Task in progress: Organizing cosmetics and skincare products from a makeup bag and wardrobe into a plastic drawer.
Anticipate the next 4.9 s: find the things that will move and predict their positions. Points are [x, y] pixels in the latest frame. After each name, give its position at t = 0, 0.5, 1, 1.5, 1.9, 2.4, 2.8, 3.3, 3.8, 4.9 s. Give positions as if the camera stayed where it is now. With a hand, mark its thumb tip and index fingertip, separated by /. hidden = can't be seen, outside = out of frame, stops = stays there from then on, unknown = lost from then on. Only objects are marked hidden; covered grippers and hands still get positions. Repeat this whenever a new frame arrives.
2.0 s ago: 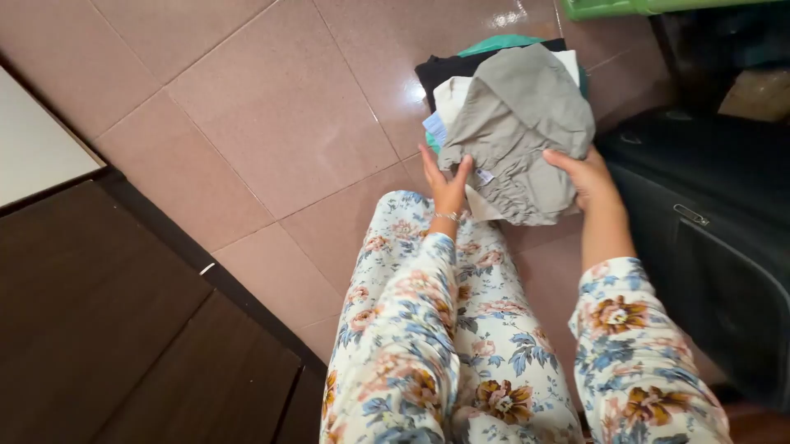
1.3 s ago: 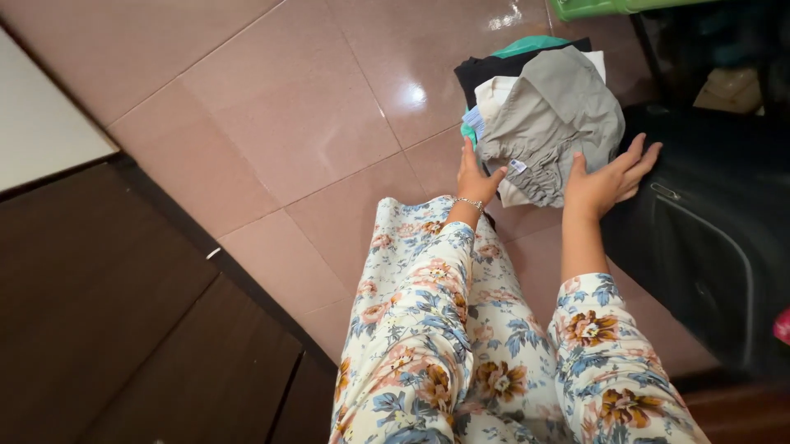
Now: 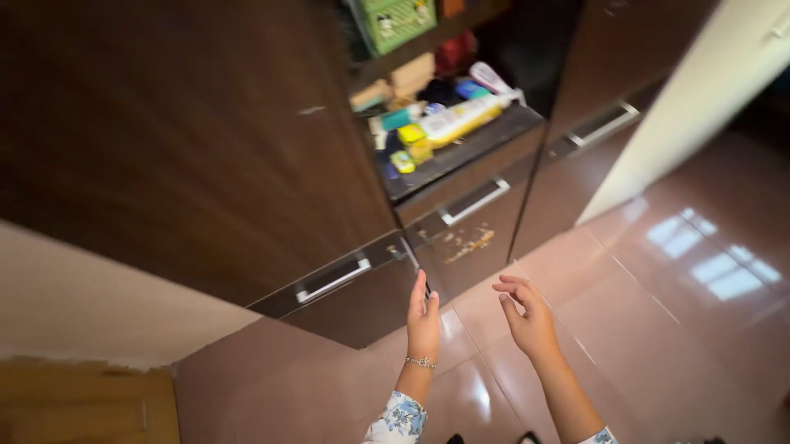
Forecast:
mirrored cabinet door: [413, 27] [413, 27] outside [413, 9] outside outside outside stops
left hand: [435, 295]/[422, 273] [385, 253]/[371, 228] [339, 215]/[354, 191] [350, 212]/[356, 188] [479, 168]/[496, 143] [518, 124]/[538, 106] [531, 125]/[548, 112] [648, 295]/[669, 301] outside outside
right hand: [504, 295]/[498, 288] [404, 218]/[399, 204] [348, 116]/[338, 116] [392, 145]/[386, 135] [539, 151]/[532, 139] [625, 102]/[637, 92] [618, 132]/[632, 124] [702, 359]/[704, 352] outside outside

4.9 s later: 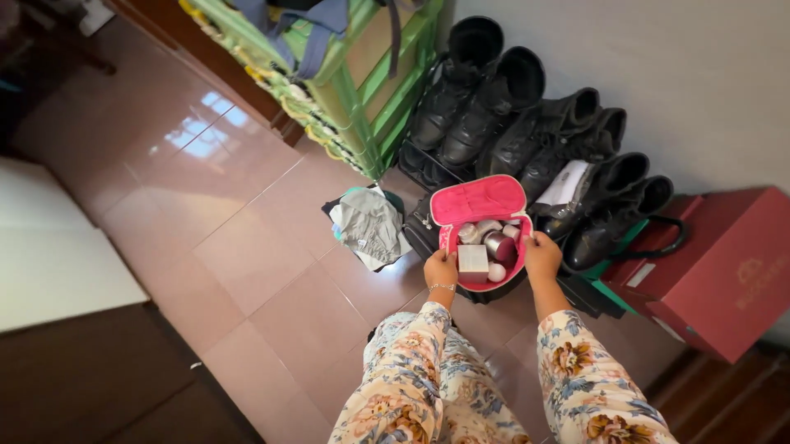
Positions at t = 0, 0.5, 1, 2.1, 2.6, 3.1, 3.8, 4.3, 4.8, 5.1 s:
pink makeup bag: [484, 243] [399, 344] outside outside outside outside outside outside outside outside
silver cosmetic box: [473, 261] [473, 261] [473, 261] [473, 261] [473, 261] [473, 261] outside outside outside outside
left hand: [454, 253]/[450, 253] [372, 356]/[372, 350] outside outside outside outside outside outside outside outside
right hand: [525, 235]/[531, 232] [451, 293]/[452, 293] outside outside outside outside outside outside outside outside

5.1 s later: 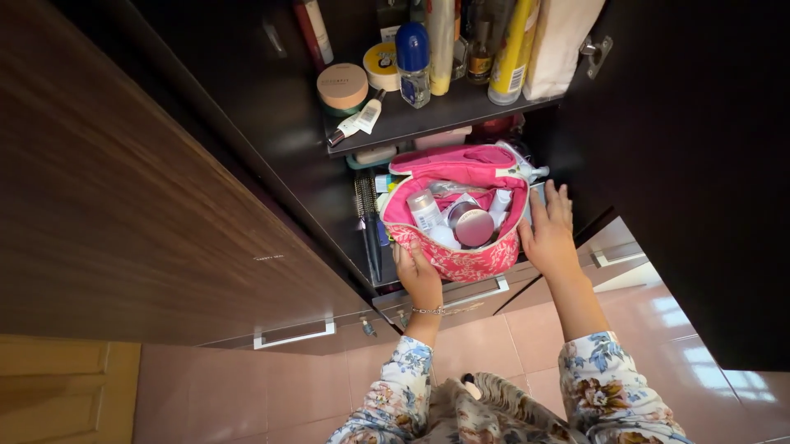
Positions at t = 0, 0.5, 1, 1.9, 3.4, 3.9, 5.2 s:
white tube with silver cap: [426, 211] [425, 216] [492, 187] [531, 185] stops
round jar with silver lid: [470, 224] [470, 224] [470, 224] [470, 224] [413, 223] stops
pale yellow lotion bottle: [441, 44] [441, 44] [441, 44] [441, 44] [441, 44] [435, 18] [468, 31]
left hand: [414, 241]/[417, 235] [419, 244]/[425, 235] [422, 241]/[427, 232] [423, 244]/[414, 219] [436, 239]/[398, 221] [428, 236]/[395, 215] [428, 235]/[397, 214]
right hand: [520, 218]/[534, 190] [424, 228]/[432, 202] [489, 198]/[526, 172] [539, 224]/[548, 192] [415, 110]/[437, 103] [407, 99]/[438, 96] [458, 88]/[478, 85]

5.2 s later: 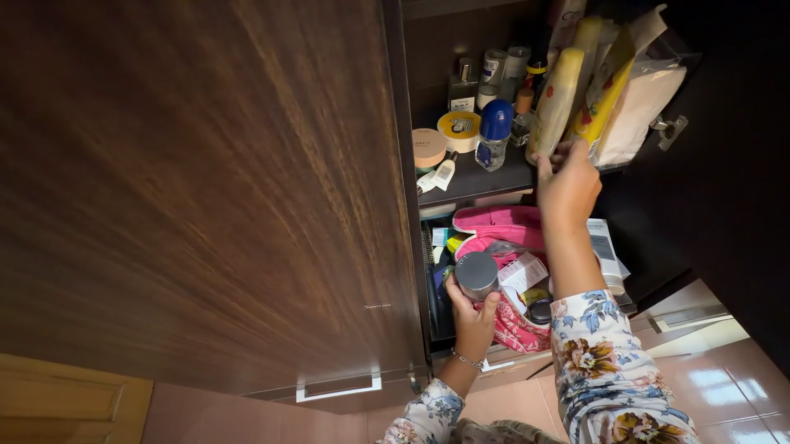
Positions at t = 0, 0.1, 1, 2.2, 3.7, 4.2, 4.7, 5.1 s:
pink makeup bag: [512, 281] [512, 281] [512, 281] [512, 281] hidden hidden [491, 260] [525, 290]
round jar with silver lid: [476, 274] [478, 274] [474, 268] [474, 262] [437, 81] [404, 92] [417, 125] [417, 125]
pale yellow lotion bottle: [555, 105] [557, 105] [572, 103] stops
blue-capped roll-on deodorant: [494, 133] [494, 133] [529, 128] [533, 138] stops
right hand: [539, 154]/[561, 153] [543, 156]/[569, 155] [516, 155]/[543, 147] [481, 195]/[482, 181] [423, 96]/[444, 61] [412, 105]/[417, 87] [462, 119]/[457, 111] [535, 311]/[528, 307]

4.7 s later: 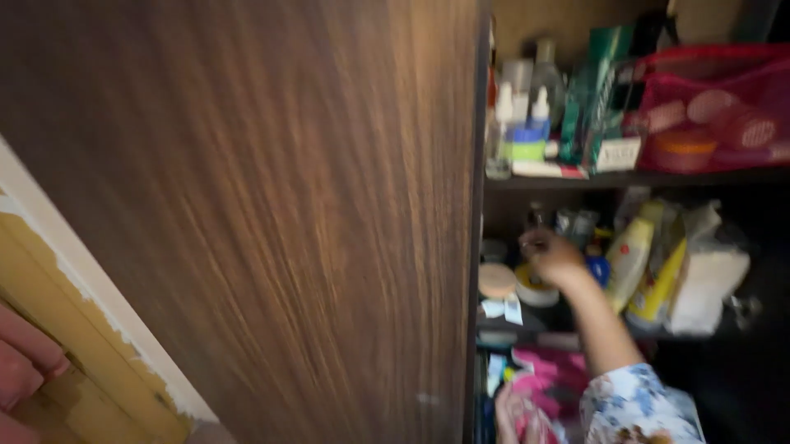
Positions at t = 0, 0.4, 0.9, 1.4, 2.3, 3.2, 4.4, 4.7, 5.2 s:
pink makeup bag: [549, 395] [586, 431] [580, 421] [581, 425] [576, 423] [565, 417] [532, 369] stops
small white carton: hidden [580, 423] [567, 411] [670, 378] [636, 359] [629, 349] stops
white-capped roll-on deodorant: hidden hidden [558, 438] [556, 435] [550, 423] [566, 327] hidden hidden hidden
left hand: [531, 431]/[509, 401] [556, 439]/[557, 401] [555, 440]/[545, 441] outside/[558, 422] [564, 443]/[541, 411] [535, 404]/[525, 380] stops
right hand: [530, 249]/[526, 242] outside [590, 430]/[577, 389] [673, 402]/[695, 379] [643, 392]/[658, 364] [558, 348]/[574, 310] [500, 212]/[528, 206] [503, 210]/[529, 202] [516, 229]/[536, 201]

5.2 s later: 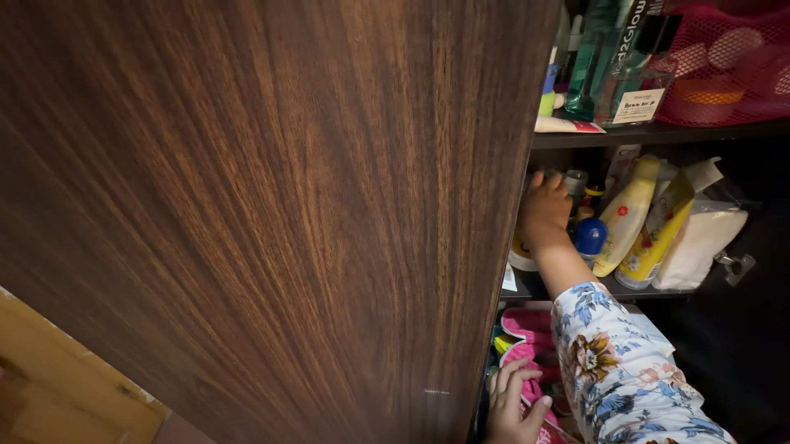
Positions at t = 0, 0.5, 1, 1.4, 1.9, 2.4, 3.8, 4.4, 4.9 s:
pink makeup bag: [533, 364] [534, 362] [568, 398] [576, 403] [572, 407] [564, 401] [570, 405] [566, 408] [548, 389]
small clear bottle with white cap: hidden hidden hidden [592, 401] [597, 404] [535, 219] [478, 200] [478, 200] hidden
small pale bottle with white cap: hidden hidden hidden hidden hidden hidden hidden [603, 410] [522, 210]
left hand: [546, 402]/[535, 376] [547, 404]/[536, 378] [552, 415]/[558, 412] [558, 434]/[549, 442] [559, 427]/[560, 415] [536, 406]/[530, 376] [549, 422]/[548, 407] [546, 428]/[542, 414] [532, 398]/[533, 378]
right hand: [518, 209]/[540, 178] [533, 208]/[546, 181] [574, 401]/[563, 387] [588, 407]/[588, 390] [601, 408]/[610, 390] [538, 232]/[556, 208] [587, 400]/[573, 388] [613, 406]/[597, 400] [525, 212]/[539, 188]

